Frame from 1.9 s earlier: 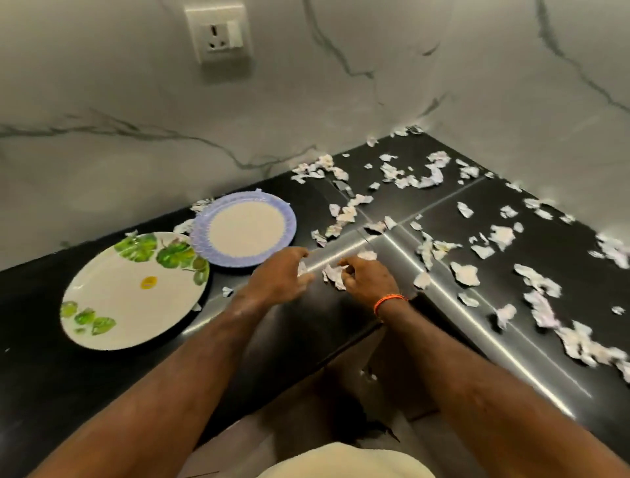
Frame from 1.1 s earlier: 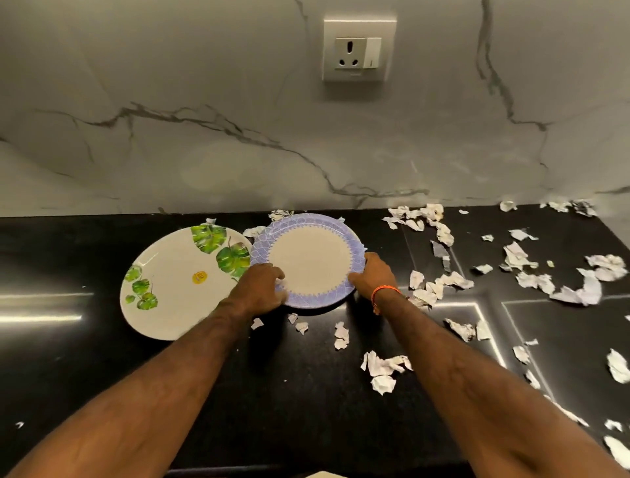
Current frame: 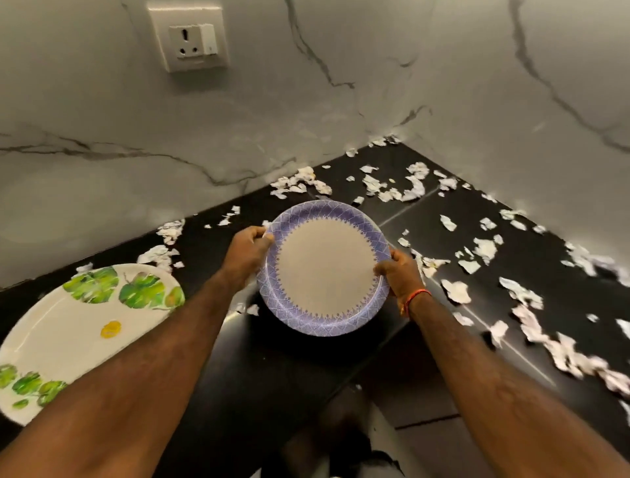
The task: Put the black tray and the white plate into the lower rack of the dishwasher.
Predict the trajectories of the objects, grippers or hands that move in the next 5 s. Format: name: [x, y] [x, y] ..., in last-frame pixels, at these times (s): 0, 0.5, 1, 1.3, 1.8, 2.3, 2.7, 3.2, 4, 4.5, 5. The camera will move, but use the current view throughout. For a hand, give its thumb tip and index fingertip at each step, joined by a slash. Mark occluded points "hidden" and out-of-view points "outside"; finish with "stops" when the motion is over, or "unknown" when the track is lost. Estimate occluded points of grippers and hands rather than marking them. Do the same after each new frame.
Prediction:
white plate with blue patterned rim: [324, 267] [477, 343] outside outside outside outside outside outside outside outside hidden
left hand: [273, 237]/[275, 238] [438, 284]/[438, 282] outside outside outside outside outside outside outside outside outside/[573, 474]
right hand: [376, 273]/[375, 267] [551, 361]/[558, 350] outside outside unknown

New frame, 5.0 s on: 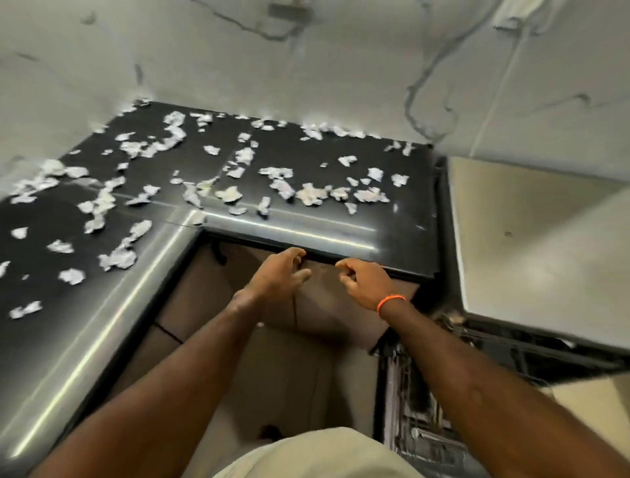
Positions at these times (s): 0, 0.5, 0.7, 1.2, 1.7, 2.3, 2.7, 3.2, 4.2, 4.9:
white plate with green leaf print: hidden outside outside outside outside outside [58, 271] [234, 194] [501, 341] outside
left hand: [311, 273]/[303, 253] [147, 250]/[136, 243] [91, 270]/[52, 260] outside outside outside outside [169, 164]/[171, 153] [526, 297]/[543, 296] outside
right hand: [344, 279]/[336, 267] [195, 245]/[190, 224] [134, 251]/[127, 222] outside outside outside [126, 241]/[133, 224] [285, 215]/[296, 209] [585, 395]/[584, 384] outside

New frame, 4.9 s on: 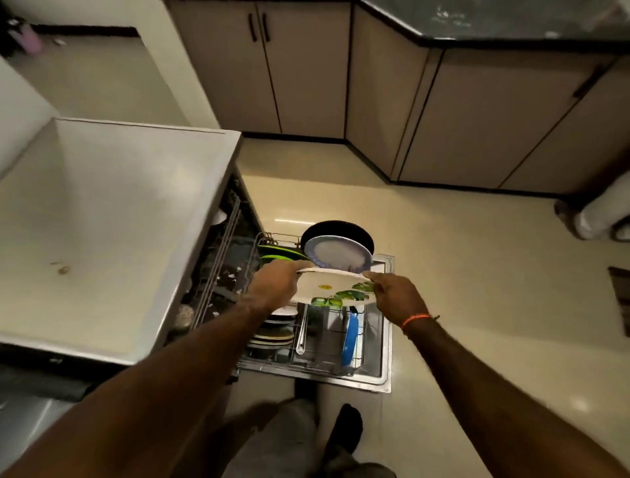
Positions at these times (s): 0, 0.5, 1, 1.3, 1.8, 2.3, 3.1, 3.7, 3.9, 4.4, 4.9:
white plate with green leaf print: [333, 287] [339, 254] [339, 258] [336, 259] [329, 258] stops
lower wire dishwasher rack: [310, 317] [310, 317] [310, 317] [310, 317] [310, 317] [310, 317] [310, 317] [310, 317] [310, 317] [307, 299] [296, 297]
left hand: [300, 275]/[313, 261] [312, 242]/[324, 236] [315, 243]/[324, 238] [314, 252]/[319, 239] [304, 254]/[301, 236] [299, 303]/[281, 290] [347, 394]/[333, 392] [411, 340]/[392, 342] [405, 325]/[382, 324] [377, 312]/[359, 309] [352, 310]/[341, 306]
right hand: [376, 288]/[364, 274] [373, 261]/[365, 249] [368, 259]/[363, 250] [365, 261]/[361, 251] [354, 248]/[347, 235] [351, 258]/[334, 243] [366, 335]/[354, 332] [409, 281]/[385, 280] [407, 274]/[383, 274] [375, 278]/[361, 288] [355, 278]/[344, 289]

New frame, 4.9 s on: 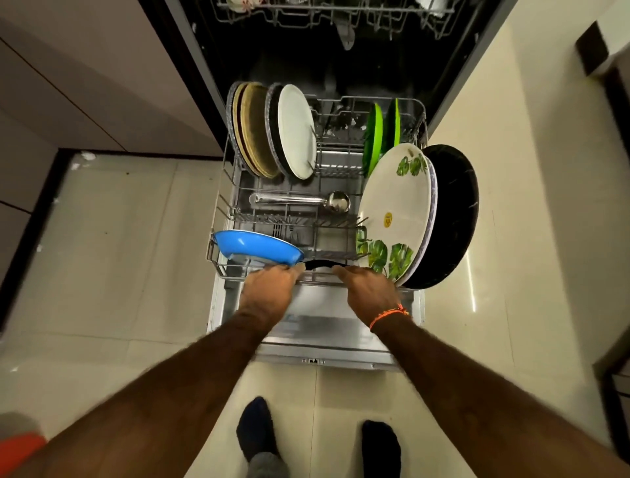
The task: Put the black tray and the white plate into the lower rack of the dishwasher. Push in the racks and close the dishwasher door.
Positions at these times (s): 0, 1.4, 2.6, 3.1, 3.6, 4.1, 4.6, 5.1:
lower wire dishwasher rack: [321, 195] [334, 108] hidden hidden [330, 118] [330, 118] hidden hidden
stainless steel dishwasher door: [317, 306] [317, 306] [317, 306] [323, 244] [321, 250] [326, 196] [337, 40] [345, 38]
left hand: [293, 274]/[301, 256] [309, 139]/[312, 91] [301, 377]/[290, 329] [298, 388]/[291, 331] [293, 392]/[284, 326] [279, 265]/[279, 150] outside outside
right hand: [355, 279]/[334, 262] [348, 91]/[352, 95] [355, 359]/[379, 343] [350, 344]/[372, 368] [351, 344]/[350, 354] [396, 223]/[503, 235] outside outside

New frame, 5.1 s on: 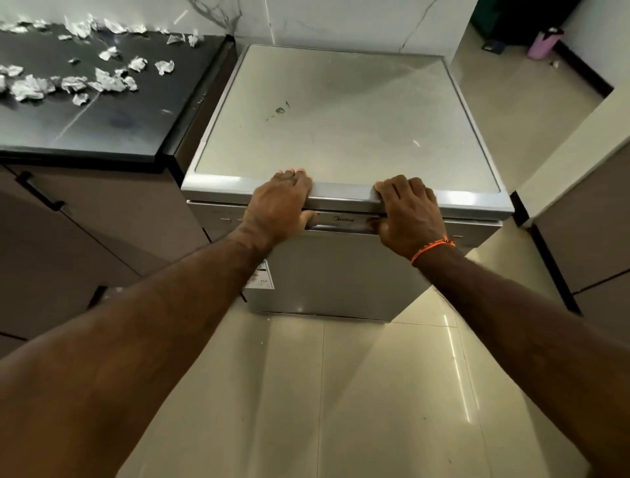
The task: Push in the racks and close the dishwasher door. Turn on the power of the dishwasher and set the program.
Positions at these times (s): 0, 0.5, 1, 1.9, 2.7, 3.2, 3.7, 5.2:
stainless steel dishwasher door: [340, 261] [340, 262] [322, 269] stops
left hand: [317, 217]/[305, 180] [316, 208]/[312, 176] [319, 197]/[312, 166] outside outside [205, 39]/[203, 22] [227, 181]/[215, 137] [222, 213]/[204, 171]
right hand: [374, 223]/[381, 190] [375, 213]/[382, 196] [356, 185]/[377, 176] outside outside [243, 34]/[248, 21] [247, 146]/[261, 135] [283, 229]/[270, 174]

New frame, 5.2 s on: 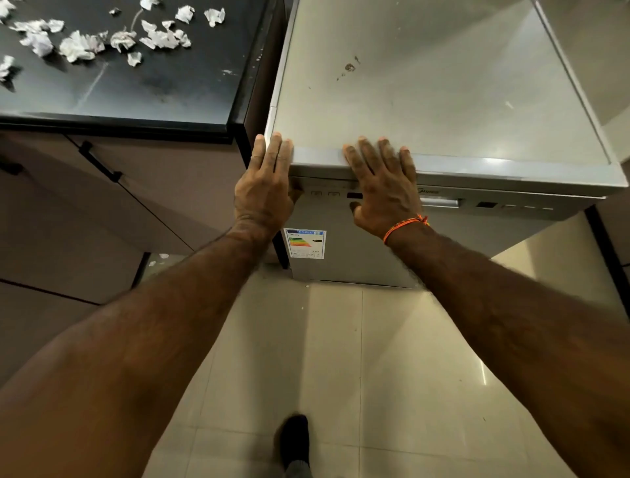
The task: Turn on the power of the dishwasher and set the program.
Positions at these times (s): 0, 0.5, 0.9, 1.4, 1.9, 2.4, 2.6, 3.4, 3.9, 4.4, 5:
left hand: [297, 187]/[280, 142] [305, 208]/[294, 145] [310, 196]/[311, 145] [310, 189]/[312, 144] [312, 182]/[310, 143] [313, 185]/[311, 142] [313, 185]/[311, 144] [468, 235]/[474, 181] [506, 241]/[530, 173] [504, 244]/[528, 173] [505, 243]/[522, 173]
right hand: [362, 204]/[354, 145] [391, 207]/[382, 147] [388, 204]/[381, 148] [389, 203]/[381, 149] [387, 207]/[381, 149] [390, 217]/[398, 151] [389, 218]/[396, 153] [520, 265]/[523, 217] [546, 278]/[539, 236] [534, 276]/[531, 234] [540, 268]/[544, 234]

